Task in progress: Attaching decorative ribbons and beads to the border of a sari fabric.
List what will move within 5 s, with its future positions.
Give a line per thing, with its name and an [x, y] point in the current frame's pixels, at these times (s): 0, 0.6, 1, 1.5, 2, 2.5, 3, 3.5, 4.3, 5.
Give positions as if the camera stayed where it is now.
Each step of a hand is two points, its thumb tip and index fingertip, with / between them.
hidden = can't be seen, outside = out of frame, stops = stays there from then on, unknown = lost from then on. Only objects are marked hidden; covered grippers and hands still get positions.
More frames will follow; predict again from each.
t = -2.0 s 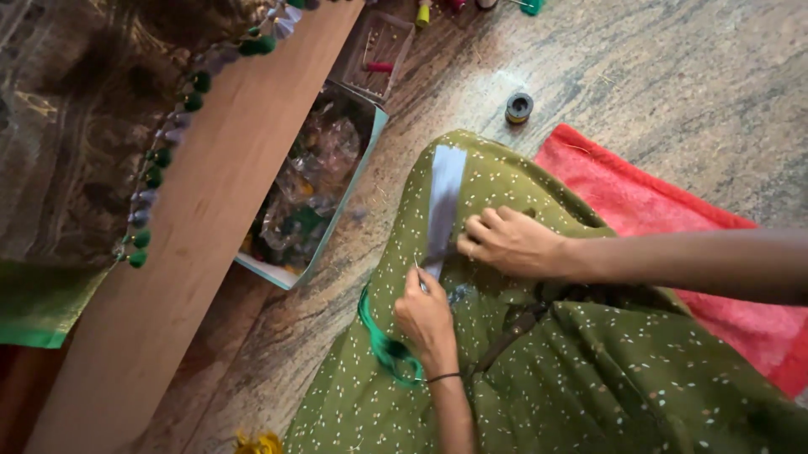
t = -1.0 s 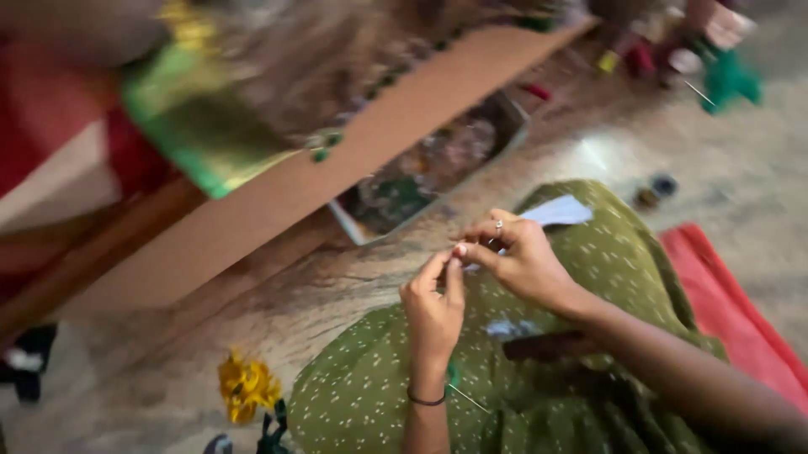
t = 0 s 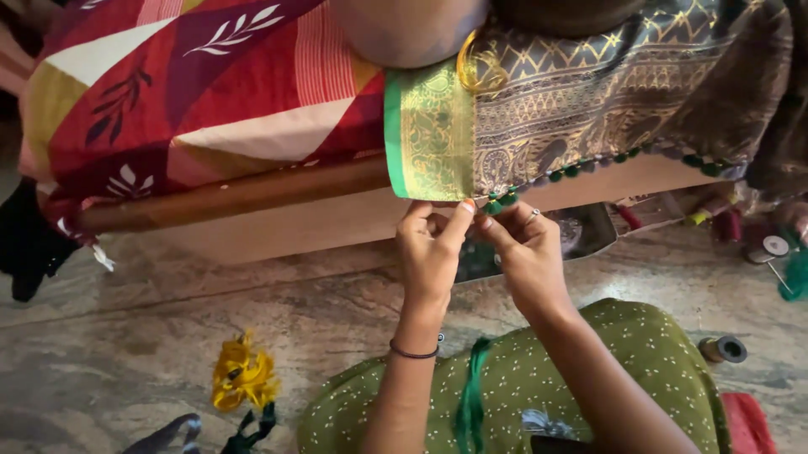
lavender thread bundle with needle: [537, 254] [487, 269] [480, 271] [480, 241] [472, 266] [467, 238] [496, 273] [496, 251] [502, 255] [495, 266]
brown and gold sari with green border: [574, 101] [576, 95] [571, 93] [596, 92] [604, 88] [601, 89] [623, 96] [628, 92] [636, 95] [631, 99]
left hand: [468, 204]/[464, 202] [458, 196]/[460, 195] [452, 188]/[457, 185] [464, 189]/[466, 180] [454, 155]/[463, 154] [457, 162]/[461, 157] [487, 203]/[497, 191] [484, 189]/[499, 190] [482, 196]/[497, 195] [482, 189]/[496, 187]
right hand: [481, 220]/[479, 214] [472, 215]/[468, 217] [470, 217]/[467, 214] [485, 186]/[505, 151] [484, 184]/[474, 190] [488, 186]/[479, 194] [498, 185]/[495, 176] [497, 160]/[499, 162] [499, 160]/[502, 164] [501, 171]/[496, 170]

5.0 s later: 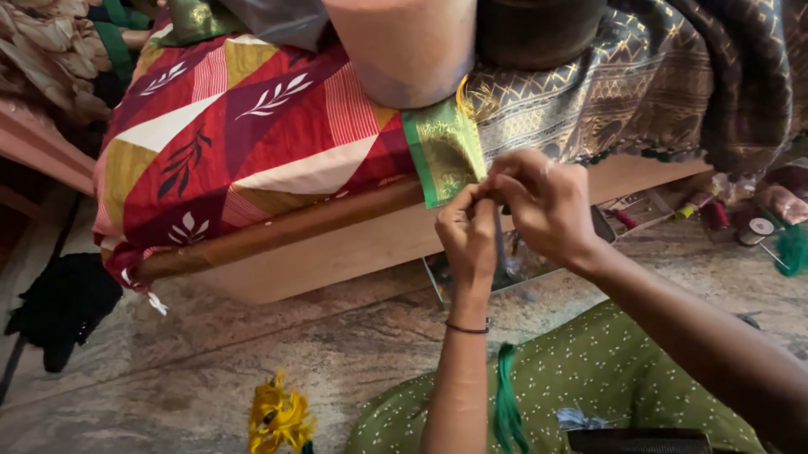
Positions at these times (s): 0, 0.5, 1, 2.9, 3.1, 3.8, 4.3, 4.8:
lavender thread bundle with needle: [510, 259] [534, 251] [522, 238] hidden [494, 277] [583, 415] [478, 257] [488, 262]
brown and gold sari with green border: [593, 107] [594, 99] [578, 106] [561, 118] [556, 125] [553, 119] [540, 127] [533, 137]
left hand: [486, 196]/[498, 194] [493, 208]/[508, 198] [495, 205]/[507, 197] [488, 216]/[472, 213] [476, 216]/[461, 226] [460, 220]/[463, 211] [463, 221]/[471, 220] [462, 220]/[474, 220]
right hand: [500, 178]/[497, 177] [510, 166]/[509, 165] [506, 165]/[501, 165] unknown

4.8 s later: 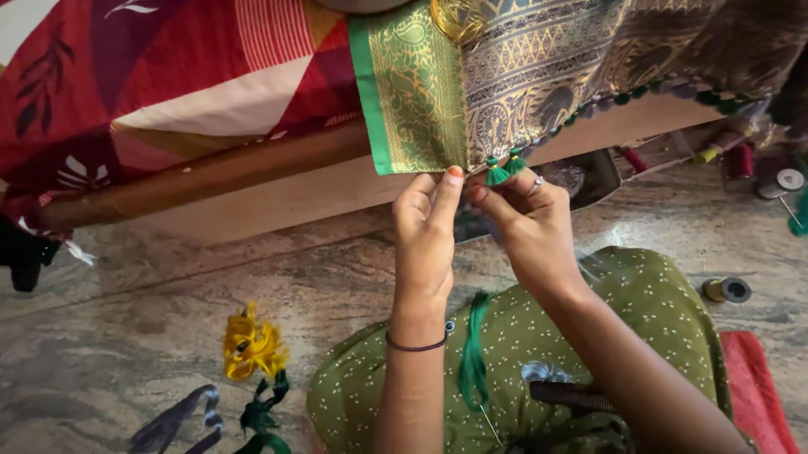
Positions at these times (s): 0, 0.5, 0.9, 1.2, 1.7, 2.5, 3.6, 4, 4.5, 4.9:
lavender thread bundle with needle: [482, 224] [479, 224] [483, 226] [481, 227] [486, 228] hidden [532, 231] [535, 233] [534, 238] [534, 239]
brown and gold sari with green border: [568, 57] [564, 60] [565, 63] [561, 66] [568, 54] [595, 40] [657, 21] [657, 21] [647, 29] [678, 13]
left hand: [455, 170]/[471, 170] [453, 169]/[470, 172] [454, 169]/[471, 173] [456, 169]/[473, 172] [461, 167]/[473, 173] [446, 141]/[458, 153] [505, 169]/[513, 140] [500, 171]/[511, 154] [491, 177]/[502, 148] [483, 174]/[495, 162]
right hand: [474, 191]/[472, 181] [476, 189]/[472, 181] [473, 186]/[468, 176] [474, 187]/[469, 174] [485, 179]/[497, 162] [497, 173]/[484, 178] [522, 131]/[517, 123] [523, 120]/[520, 113] [510, 101]/[509, 100] [516, 97]/[513, 94]

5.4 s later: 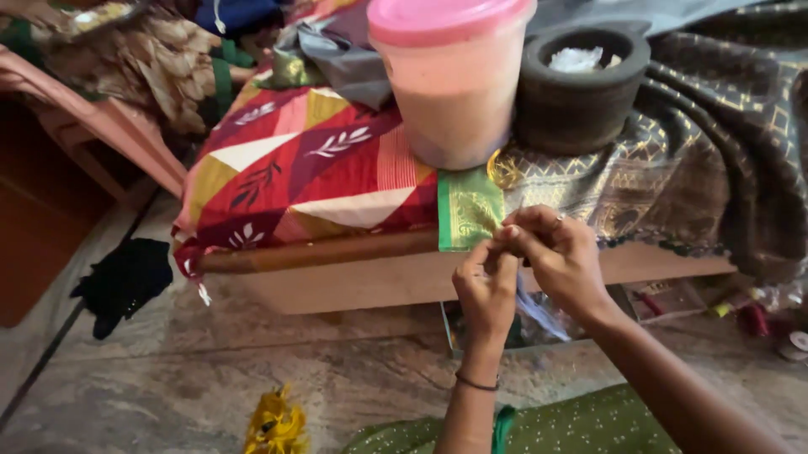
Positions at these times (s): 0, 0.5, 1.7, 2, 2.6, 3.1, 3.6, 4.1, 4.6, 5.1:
lavender thread bundle with needle: [537, 313] [528, 255] [540, 196] [551, 313] [524, 324] [513, 331] [517, 312] [512, 294] [514, 304] [510, 282]
brown and gold sari with green border: [625, 183] [672, 188] [605, 177] [627, 173] [622, 177] [595, 181] [582, 181] stops
left hand: [507, 250]/[514, 236] [513, 254]/[531, 248] [505, 253]/[498, 233] [505, 254]/[486, 252] [490, 262]/[492, 256] [497, 259]/[502, 258] [495, 257]/[497, 254] [495, 255]/[497, 252] [495, 254]/[495, 249] [499, 260]/[499, 254]
right hand: [513, 229]/[508, 227] [560, 148]/[553, 151] [700, 169]/[694, 174] [622, 434]/outside [524, 444]/[525, 446] [515, 303]/[505, 290] [508, 279]/[506, 272] [509, 275]/[507, 269] [508, 273]/[504, 265] [514, 254]/[518, 241]

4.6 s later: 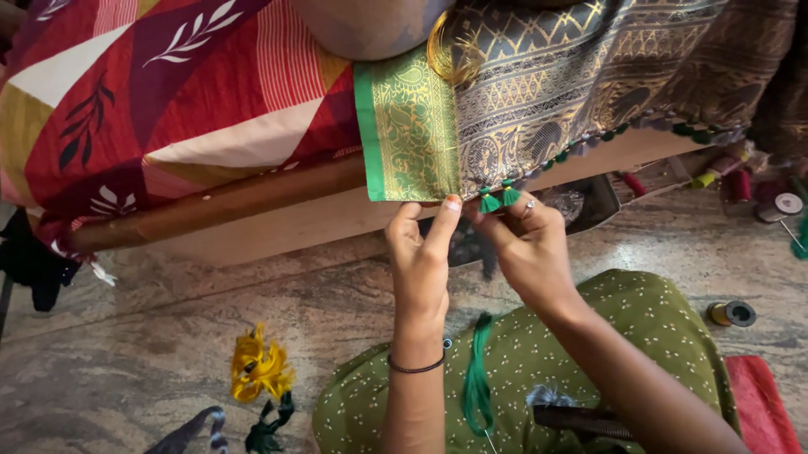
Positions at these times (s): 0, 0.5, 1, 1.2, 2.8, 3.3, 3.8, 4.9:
lavender thread bundle with needle: [487, 255] [476, 238] [504, 259] [503, 275] hidden [484, 265] [474, 273] [477, 223]
brown and gold sari with green border: [568, 76] [568, 73] [608, 71] [614, 63] [602, 77] [591, 84] [591, 76] [568, 122]
dark brown comb: [585, 421] [585, 421] [585, 421] [585, 421] [585, 421] [585, 421] [585, 421] [555, 257]
left hand: [454, 199]/[455, 189] [460, 207]/[459, 197] [481, 202]/[492, 186] [491, 192]/[499, 184] [479, 210]/[466, 172] [464, 203]/[449, 212] [462, 224]/[449, 215] [470, 190]/[481, 190]
right hand: [477, 215]/[471, 206] [478, 200]/[482, 179] [502, 184]/[494, 175] [506, 167]/[494, 166] unknown

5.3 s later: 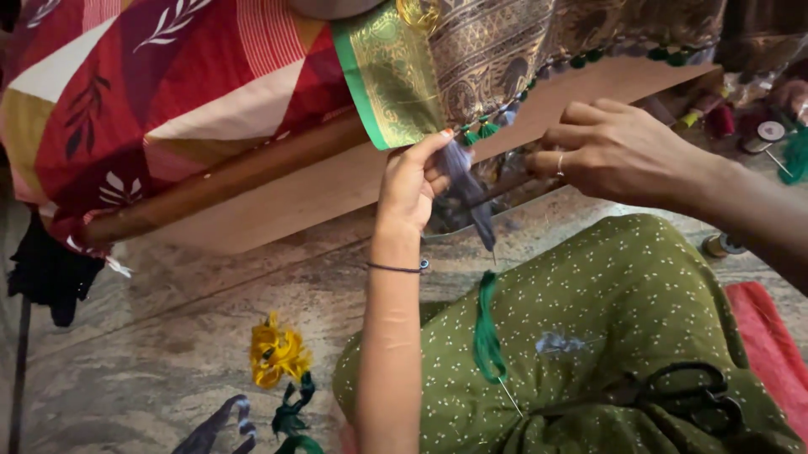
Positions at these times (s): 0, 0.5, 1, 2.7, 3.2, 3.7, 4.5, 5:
lavender thread bundle with needle: [465, 183] [448, 166] [454, 165] hidden hidden [451, 143] [444, 157] [449, 172]
brown and gold sari with green border: [530, 38] [519, 24] [520, 27] hidden hidden [523, 5] outside outside
dark brown comb: [511, 185] [521, 158] [538, 156] [565, 284] stops
left hand: [441, 136]/[448, 135] [437, 135]/[447, 138] [445, 138]/[452, 140] [428, 139]/[430, 150] [419, 132]/[424, 146] [438, 111]/[438, 105] [431, 121]/[430, 115] [442, 134]/[456, 130]
right hand: [558, 160]/[531, 155] [537, 172]/[531, 159] [529, 156]/[498, 154] unknown

